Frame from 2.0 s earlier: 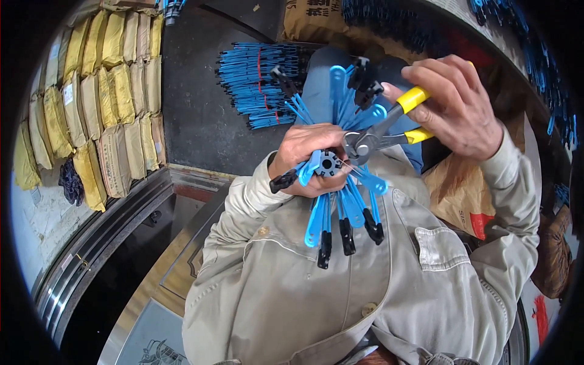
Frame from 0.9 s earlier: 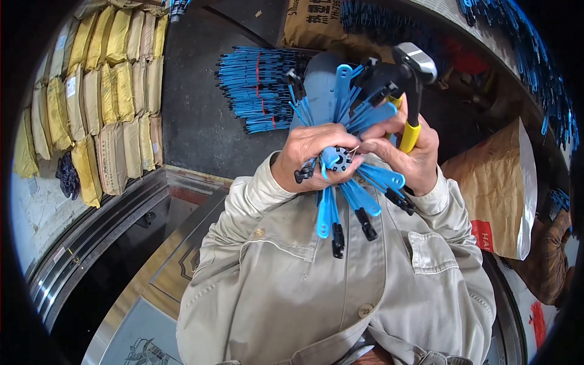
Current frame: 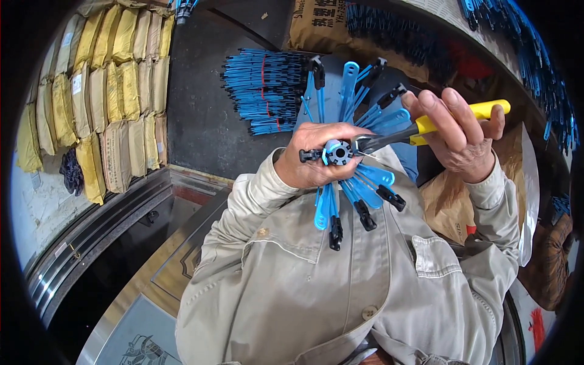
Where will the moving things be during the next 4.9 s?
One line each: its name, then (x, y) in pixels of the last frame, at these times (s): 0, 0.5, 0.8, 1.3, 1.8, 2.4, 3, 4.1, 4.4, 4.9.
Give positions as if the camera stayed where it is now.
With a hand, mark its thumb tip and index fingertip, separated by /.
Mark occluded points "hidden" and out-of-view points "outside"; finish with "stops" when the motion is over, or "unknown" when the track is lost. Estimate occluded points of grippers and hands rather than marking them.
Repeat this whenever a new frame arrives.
yellow-handled pliers: (415, 130) (396, 145) (406, 167) (394, 168) (391, 158) (395, 137) (392, 152) (388, 167) (388, 151) (401, 148)
blue umbrella frame with round hub: (344, 148) (340, 145) (347, 160) (341, 146) (339, 136) (325, 130) (328, 134) (341, 141) (337, 134) (342, 135)
left hand: (356, 158)/(367, 134) (352, 157)/(365, 134) (364, 179)/(377, 142) (363, 189)/(372, 148) (364, 179)/(367, 133) (362, 174)/(366, 118) (362, 179)/(368, 128) (352, 199)/(361, 148) (362, 176)/(357, 131) (364, 172)/(362, 128)
right hand: (413, 103)/(407, 95) (407, 131)/(403, 124) (435, 180)/(424, 159) (408, 204)/(407, 160) (413, 178)/(403, 151) (420, 140)/(407, 111) (424, 168)/(409, 145) (414, 198)/(405, 163) (414, 164)/(409, 140) (416, 162)/(427, 149)

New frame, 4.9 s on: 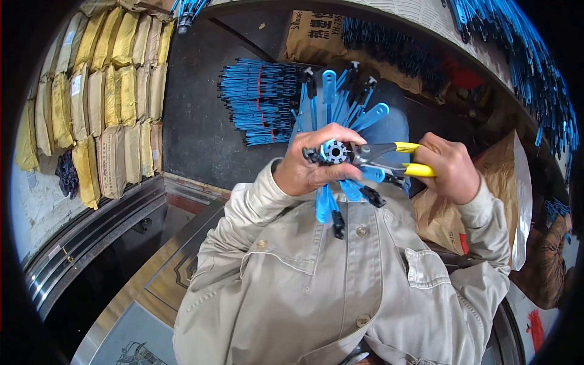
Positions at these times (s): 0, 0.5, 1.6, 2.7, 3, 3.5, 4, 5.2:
yellow-handled pliers: (394, 158) (412, 170) outside outside stops
blue umbrella frame with round hub: (339, 146) (344, 159) (288, 112) outside outside stops
left hand: (359, 181)/(357, 139) (347, 209)/(355, 166) (294, 133)/(298, 110) (202, 14)/outside (182, 24)/(182, 2) (331, 94)/(348, 85) (344, 136)/(353, 127) (356, 140)/(362, 133)
right hand: (409, 172)/(420, 158) (434, 194)/(435, 171) outside outside outside outside unknown

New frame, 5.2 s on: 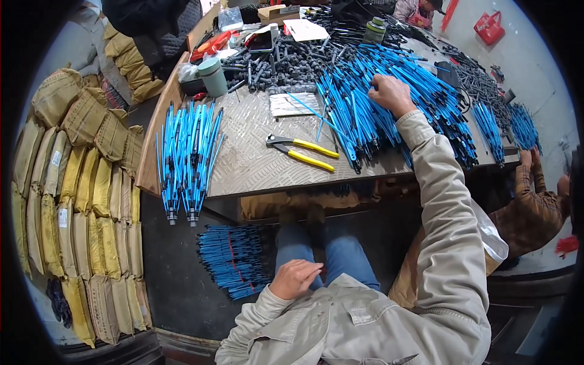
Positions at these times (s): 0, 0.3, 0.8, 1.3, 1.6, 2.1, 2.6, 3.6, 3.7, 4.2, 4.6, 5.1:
bunch of blue umbrella ribs: hidden (393, 86) (409, 78) (330, 229) (298, 241) (299, 260) (290, 224) (282, 252) (292, 250) (315, 251) (330, 226) (325, 218)
left hand: (317, 273)/(320, 267) (319, 273)/(321, 266) (335, 278)/(339, 271) (326, 226)/(324, 204) (290, 220)/(292, 210) (278, 232)/(290, 228) (277, 201)/(295, 193) (270, 236)/(285, 231) (293, 235)/(307, 235) (322, 233)/(332, 236) (341, 196)/(344, 199) (338, 183)/(337, 187)
right hand: (372, 92)/(376, 86) (389, 62)/(393, 61) (407, 66)/(411, 58) (344, 242)/(344, 232) (340, 210)/(337, 208) (378, 100)/(382, 105) (351, 241)/(347, 246) (344, 75)/(353, 77) (361, 60)/(366, 65) (402, 92)/(400, 96) (351, 100)/(356, 100) (395, 100)/(392, 104)

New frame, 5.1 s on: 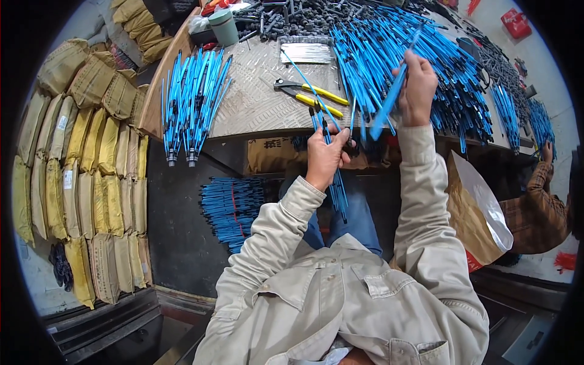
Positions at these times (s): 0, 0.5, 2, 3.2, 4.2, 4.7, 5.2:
bunch of blue umbrella ribs: (330, 166) (325, 163) (305, 203) (288, 184) (327, 180) (332, 191) (309, 193)
left hand: (347, 130)/(345, 135) (337, 126)/(340, 129) (295, 177)/(307, 172) (278, 161)/(285, 151) (326, 146)/(336, 151) (338, 160)/(347, 163) (308, 166)/(309, 157)
right hand: (411, 53)/(408, 57) (456, 187)/(455, 178) (364, 67)/(364, 73) (351, 56)/(363, 54) (408, 95)/(413, 80) (422, 199)/(428, 192) (358, 159)/(357, 159)

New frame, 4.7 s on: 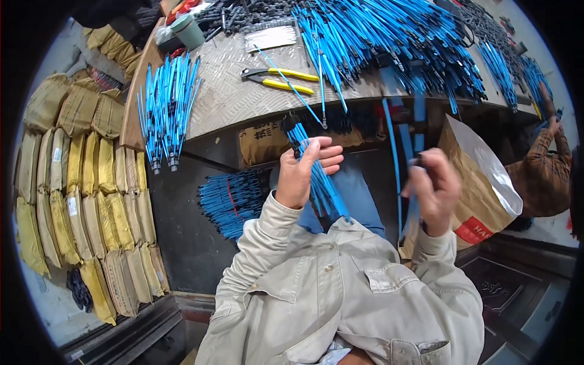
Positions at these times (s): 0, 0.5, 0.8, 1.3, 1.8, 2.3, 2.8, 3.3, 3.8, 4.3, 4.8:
bunch of blue umbrella ribs: (315, 172) (288, 176) (276, 180) (275, 173) (308, 141) (288, 148) (293, 156) (276, 165) (286, 169) (277, 155) (284, 133)
left hand: (316, 139)/(328, 141) (282, 149)/(284, 139) (265, 153)/(270, 143) (266, 146)/(275, 140) (295, 116)/(305, 111) (257, 124)/(273, 115) (268, 131)/(281, 124) (272, 128)/(275, 134) (261, 135)/(267, 131) (249, 124)/(262, 122) (269, 101)/(271, 102)
right hand: (412, 169)/(419, 161) (338, 134)/(338, 134) (333, 116)/(337, 119) (344, 151)/(340, 157) (368, 168)/(364, 163) (357, 209)/(354, 204) (359, 207)/(353, 204) (379, 180)/(372, 178) (343, 111)/(330, 114) (351, 166)/(341, 166) (346, 184)/(337, 180)

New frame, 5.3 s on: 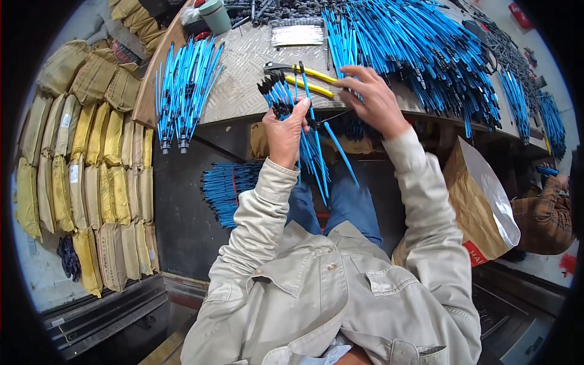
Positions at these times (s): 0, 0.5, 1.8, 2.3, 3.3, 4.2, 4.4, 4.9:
bunch of blue umbrella ribs: (299, 132) (290, 142) (309, 154) (336, 164) (261, 257) (253, 269) (287, 274) (280, 108)
left hand: (305, 102)/(302, 101) (295, 111)/(293, 107) (327, 170)/(330, 155) (347, 186)/(350, 176) (266, 259)/(282, 240) (348, 321)/(366, 275) (323, 257)/(339, 250) (300, 132)/(307, 121)
right hand: (350, 93)/(346, 83) (346, 98)/(345, 94) (332, 155)/(326, 143) (330, 171)/(328, 159) (303, 121)/(279, 83) (338, 257)/(291, 221) (358, 231)/(287, 176) (320, 60)/(314, 69)

